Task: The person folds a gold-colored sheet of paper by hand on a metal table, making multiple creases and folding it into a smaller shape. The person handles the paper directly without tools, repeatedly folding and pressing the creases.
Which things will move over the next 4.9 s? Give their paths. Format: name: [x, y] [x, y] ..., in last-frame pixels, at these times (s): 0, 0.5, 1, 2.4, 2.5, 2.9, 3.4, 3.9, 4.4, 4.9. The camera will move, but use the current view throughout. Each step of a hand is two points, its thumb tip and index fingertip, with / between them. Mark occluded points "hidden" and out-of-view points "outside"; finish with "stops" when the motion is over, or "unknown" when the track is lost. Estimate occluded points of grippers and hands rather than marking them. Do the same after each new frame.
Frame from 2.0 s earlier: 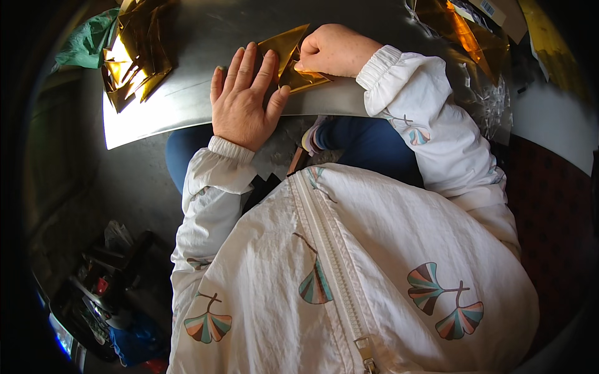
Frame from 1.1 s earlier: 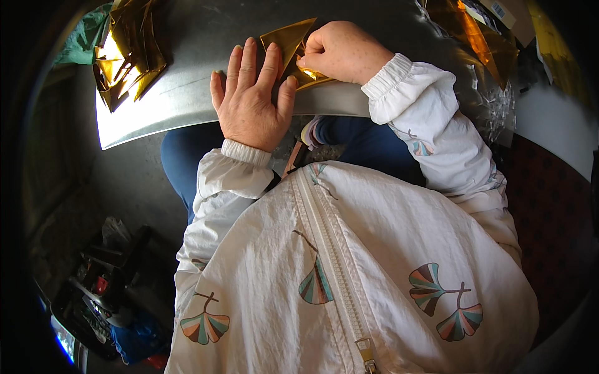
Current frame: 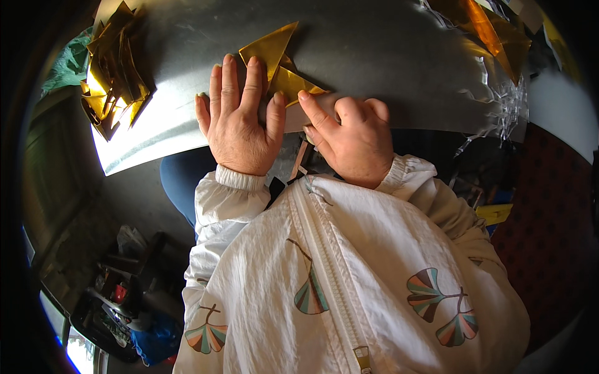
folded gold paper ingot: [279, 68] [278, 68] [277, 66] [277, 66] [278, 67] [279, 67] [272, 68] [270, 67] [272, 66] [282, 97]
left hand: [279, 93]/[256, 59] [278, 92]/[256, 59] [276, 92]/[254, 60] [283, 96]/[255, 59] [267, 104]/[247, 73] [273, 106]/[267, 104] [270, 109]/[259, 99] [262, 103]/[248, 72] [262, 106]/[251, 70] [279, 129]/[276, 104]
right hand: [310, 133]/[298, 98] [309, 130]/[299, 92] [310, 122]/[296, 88] [302, 119]/[290, 88] [303, 119]/[292, 88] [304, 117]/[289, 89] [302, 117]/[286, 93] [300, 120]/[276, 100] [296, 127]/[276, 104] [294, 141]/[280, 137]

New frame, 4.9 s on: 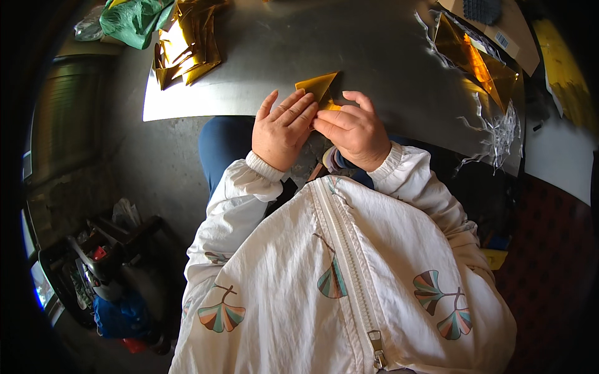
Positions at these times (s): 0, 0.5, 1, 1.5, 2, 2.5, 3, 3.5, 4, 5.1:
folded gold paper ingot: [322, 95] [316, 95] [318, 108] [320, 120] [317, 118] [312, 122] [316, 123] [317, 119] [312, 113] [319, 93]
left hand: [312, 122]/[316, 101] [279, 94]/[299, 98] [290, 105]/[299, 111] [289, 111]/[300, 116] [292, 112]/[303, 112] [312, 132]/[319, 133] [319, 135]/[326, 130] [325, 131]/[329, 129] [319, 124]/[319, 120] [347, 125]/[321, 81]
right hand: [323, 129]/[314, 123] [355, 118]/[339, 83] [335, 123]/[324, 122] [358, 104]/[338, 113] [355, 101]/[339, 107] [364, 109]/[342, 110] [364, 101]/[354, 115] [365, 94]/[357, 111] [358, 91]/[345, 108] [339, 70]/[353, 83]

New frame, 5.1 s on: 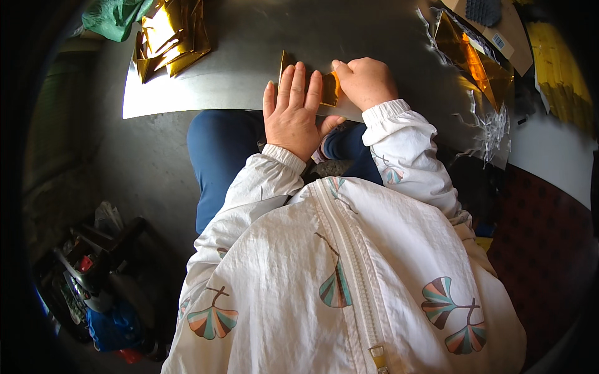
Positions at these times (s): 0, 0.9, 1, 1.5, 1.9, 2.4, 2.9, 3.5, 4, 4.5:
folded gold paper ingot: [314, 85] [313, 83] [312, 83] [311, 82] [310, 80] [313, 82] [320, 84] [258, 85] [180, 94] [177, 83]
left hand: [344, 119]/[318, 73] [313, 122]/[305, 76] [312, 124]/[307, 76] [313, 120]/[297, 72] [306, 115]/[292, 61] [307, 114]/[295, 53] [315, 112]/[293, 56] [269, 122]/[245, 76] [204, 128]/[174, 88] [170, 99]/[165, 79]
right hand: [336, 62]/[349, 76] [319, 113]/[324, 75] [321, 112]/[316, 78] [326, 113]/[312, 86] [324, 113]/[311, 89] [327, 115]/[313, 91] [334, 109]/[318, 88] [267, 113]/[253, 92] [188, 120]/[181, 97] outside

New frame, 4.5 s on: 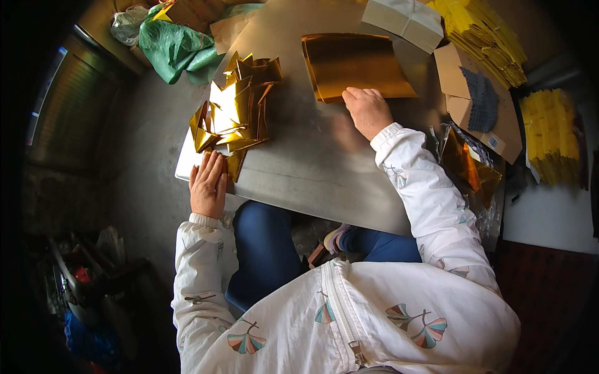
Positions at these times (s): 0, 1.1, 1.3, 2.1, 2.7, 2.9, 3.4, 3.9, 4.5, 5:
gold foil sheet with white back: [356, 66] [449, 69] [413, 123] [391, 206] [389, 194] [383, 189] [376, 185] [376, 182] [369, 182] [368, 183]
left hand: [222, 174]/[220, 154] [297, 196]/[287, 162] [339, 212]/[348, 193] [328, 205]/[331, 198] [329, 197]/[325, 196] [317, 192]/[310, 199] [316, 188]/[308, 197] [316, 186]/[308, 197] stops
right hand: [351, 104]/[347, 98] [484, 97]/[484, 92] [471, 155]/[469, 138] [429, 230]/[438, 202] [419, 190]/[416, 196] [417, 188]/[413, 195] [412, 186]/[414, 197] stops

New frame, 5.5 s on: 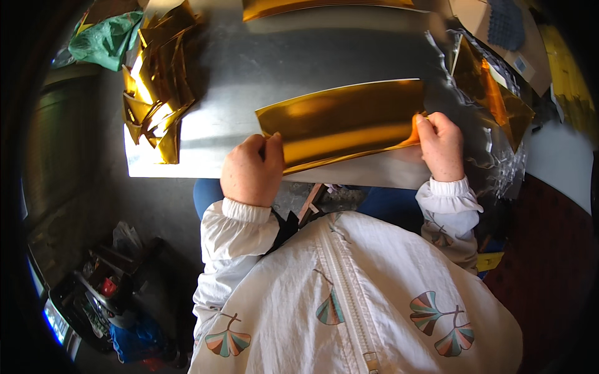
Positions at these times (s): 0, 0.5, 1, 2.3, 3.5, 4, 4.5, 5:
gold foil sheet with white back: [343, 122] [343, 122] [343, 121] [345, 106] [340, 116] [355, 114] [358, 113] [355, 117]
left hand: [276, 134]/[271, 155] [272, 136]/[267, 158] [272, 134]/[268, 157] [339, 133]/[299, 112] [286, 158]/[289, 121] [285, 148]/[297, 110] [340, 185]/[348, 140] [347, 186]/[349, 145]
right hand: [417, 116]/[422, 130] [414, 115]/[421, 131] [414, 116]/[419, 130] [354, 116]/[393, 89] [396, 120]/[395, 99] [422, 117]/[419, 96] [436, 114]/[438, 95] [415, 121]/[422, 96]

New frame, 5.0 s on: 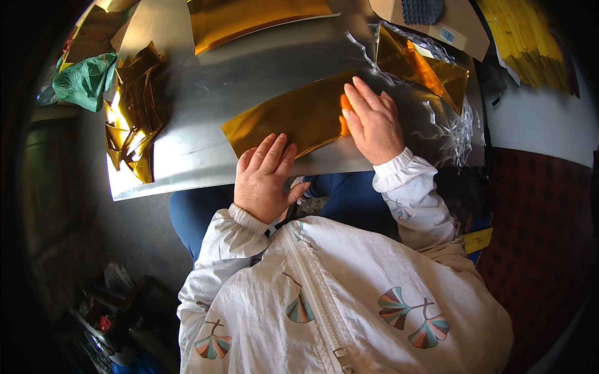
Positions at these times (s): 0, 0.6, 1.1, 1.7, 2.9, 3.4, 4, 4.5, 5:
gold foil sheet with white back: [295, 119] [297, 120] [299, 136] [321, 183] [352, 227] [352, 228] [295, 157] [263, 146] [266, 139]
left hand: [300, 183]/[294, 145] [282, 153]/[259, 115] [268, 173]/[245, 133] [334, 143]/[326, 130] [368, 195]/[358, 190] [369, 194]/[358, 187] [262, 137]/[257, 131] [320, 145]/[323, 117] [320, 136]/[323, 105]
right hand: [349, 111]/[351, 88] [340, 109]/[358, 77] [347, 105]/[347, 110] [349, 150]/[354, 156] [388, 185]/[385, 188] [388, 188]/[379, 183] [353, 98]/[350, 104] [337, 95]/[338, 97] [334, 88]/[336, 90]

